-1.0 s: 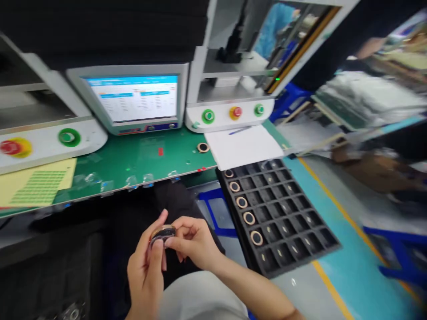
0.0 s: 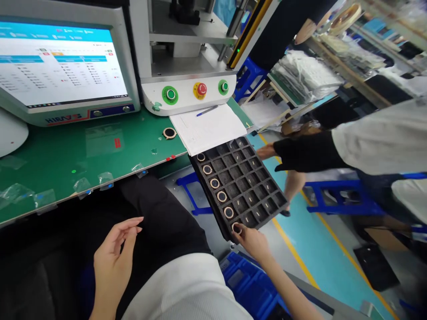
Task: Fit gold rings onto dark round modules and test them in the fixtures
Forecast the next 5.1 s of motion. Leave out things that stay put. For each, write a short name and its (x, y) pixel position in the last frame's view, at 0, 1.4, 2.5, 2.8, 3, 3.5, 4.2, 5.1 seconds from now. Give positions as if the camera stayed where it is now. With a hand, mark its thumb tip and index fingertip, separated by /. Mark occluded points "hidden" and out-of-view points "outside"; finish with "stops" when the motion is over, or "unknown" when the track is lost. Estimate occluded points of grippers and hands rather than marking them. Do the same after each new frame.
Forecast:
gold-rimmed round watch module: (169, 133) (119, 226) (117, 299) (111, 297) (111, 295) (44, 282) (84, 262) (96, 254)
clear protective film with blue tab: (139, 170) (139, 170) (139, 170) (139, 170) (139, 170) (139, 170) (137, 180) (142, 177)
left hand: (138, 225)/(139, 223) (80, 266)/(118, 241) outside/(98, 312) outside/(88, 312) outside/(87, 312) (13, 300)/(19, 290) (61, 271)/(83, 250) (80, 260)/(99, 244)
right hand: (236, 230)/(240, 229) (100, 253)/(114, 207) (116, 303)/(116, 314) (116, 294)/(103, 309) (118, 287)/(111, 305) (140, 202)/(148, 192) (140, 178)/(141, 182) (152, 172)/(154, 170)

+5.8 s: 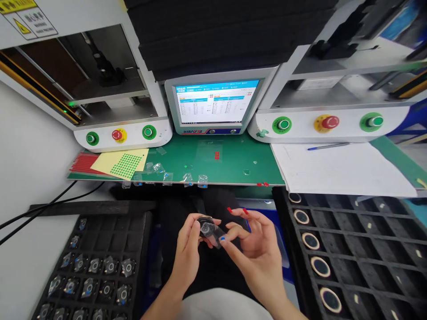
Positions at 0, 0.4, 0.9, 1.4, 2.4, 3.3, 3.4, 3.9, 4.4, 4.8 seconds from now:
gold-rimmed round watch module: (206, 227) (209, 232) (209, 233) (266, 222) hidden hidden hidden hidden hidden (313, 206)
clear protective film with blue tab: (215, 234) (212, 237) (210, 235) (258, 223) hidden hidden hidden hidden hidden (307, 206)
clear protective film piece: hidden hidden hidden hidden hidden (120, 277) (120, 277) (126, 274) (117, 269) (172, 193)
left hand: (202, 217)/(211, 224) (199, 225)/(212, 224) (203, 226)/(210, 224) (232, 225)/(231, 214) (221, 224)/(221, 222) (179, 244)/(184, 238) (162, 248)/(167, 242) (130, 266)/(127, 268) (125, 260)/(121, 269) (168, 191)/(169, 190)
right hand: (224, 236)/(244, 215) (217, 241)/(239, 215) (216, 235)/(240, 213) (264, 225)/(284, 215) (305, 187)/(315, 186) (226, 228)/(237, 222) (218, 227)/(229, 220) (214, 225)/(221, 216) (216, 224)/(221, 216) (216, 220)/(220, 214)

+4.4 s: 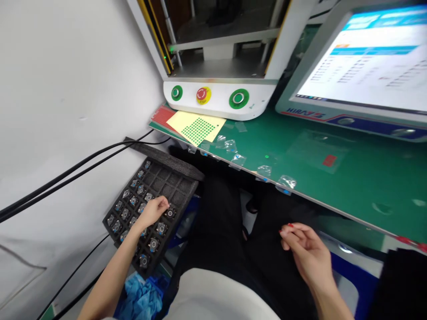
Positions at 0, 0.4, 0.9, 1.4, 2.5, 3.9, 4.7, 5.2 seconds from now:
clear protective film piece: (167, 206) (250, 174) (256, 131) hidden (254, 139) stops
clear protective film piece: hidden hidden hidden hidden (156, 203) (274, 158) (284, 139) (284, 139)
left hand: (173, 203)/(168, 207) (239, 169)/(239, 168) (257, 133)/(253, 129) (257, 135)/(252, 133) (162, 200)/(159, 200) (271, 157)/(267, 159) (228, 209)/(225, 211) (172, 215)/(171, 210)

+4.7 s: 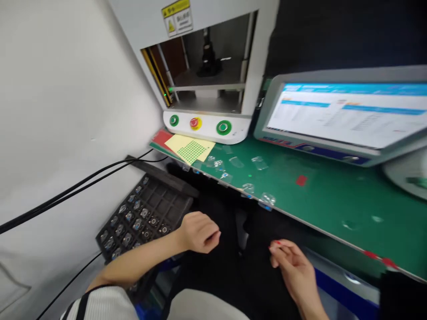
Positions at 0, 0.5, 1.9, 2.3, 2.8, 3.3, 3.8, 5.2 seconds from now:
gold-rimmed round watch module: (164, 229) (162, 229) (248, 282) (243, 271) (263, 275) (265, 273) (268, 275) hidden
small red sticker: hidden hidden (244, 243) (275, 273) (269, 301) (264, 298) (264, 304) hidden
left hand: (215, 223)/(212, 225) (167, 232)/(166, 227) (232, 305)/(251, 268) (244, 310)/(247, 258) (257, 311)/(267, 271) (259, 307)/(267, 273) (262, 319)/(271, 276) (254, 266)/(258, 285)
right hand: (270, 246)/(274, 243) (263, 243)/(271, 241) (245, 284)/(268, 243) (274, 279)/(306, 274) (268, 294)/(293, 292) (265, 291)/(287, 287) (263, 299)/(275, 283) (266, 281)/(270, 269)

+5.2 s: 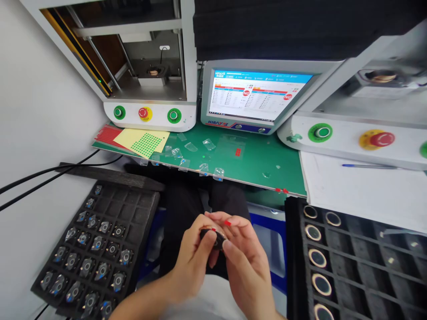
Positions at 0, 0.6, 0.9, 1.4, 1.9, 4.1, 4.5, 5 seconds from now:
gold-rimmed round watch module: (213, 237) (230, 252) (234, 255) (238, 258) (228, 251) (231, 264) (231, 263) (237, 256)
left hand: (215, 229)/(221, 244) (233, 264)/(244, 255) (239, 264)/(249, 256) (241, 267)/(253, 250) (220, 241)/(237, 256) (222, 235)/(241, 269) (222, 233)/(237, 273) (229, 232)/(241, 253)
right hand: (225, 237)/(226, 226) (233, 247)/(239, 244) (240, 248)/(242, 246) (243, 248)/(245, 254) (262, 262)/(250, 235) (225, 288)/(260, 239) (226, 290)/(268, 234) (228, 285)/(261, 229)

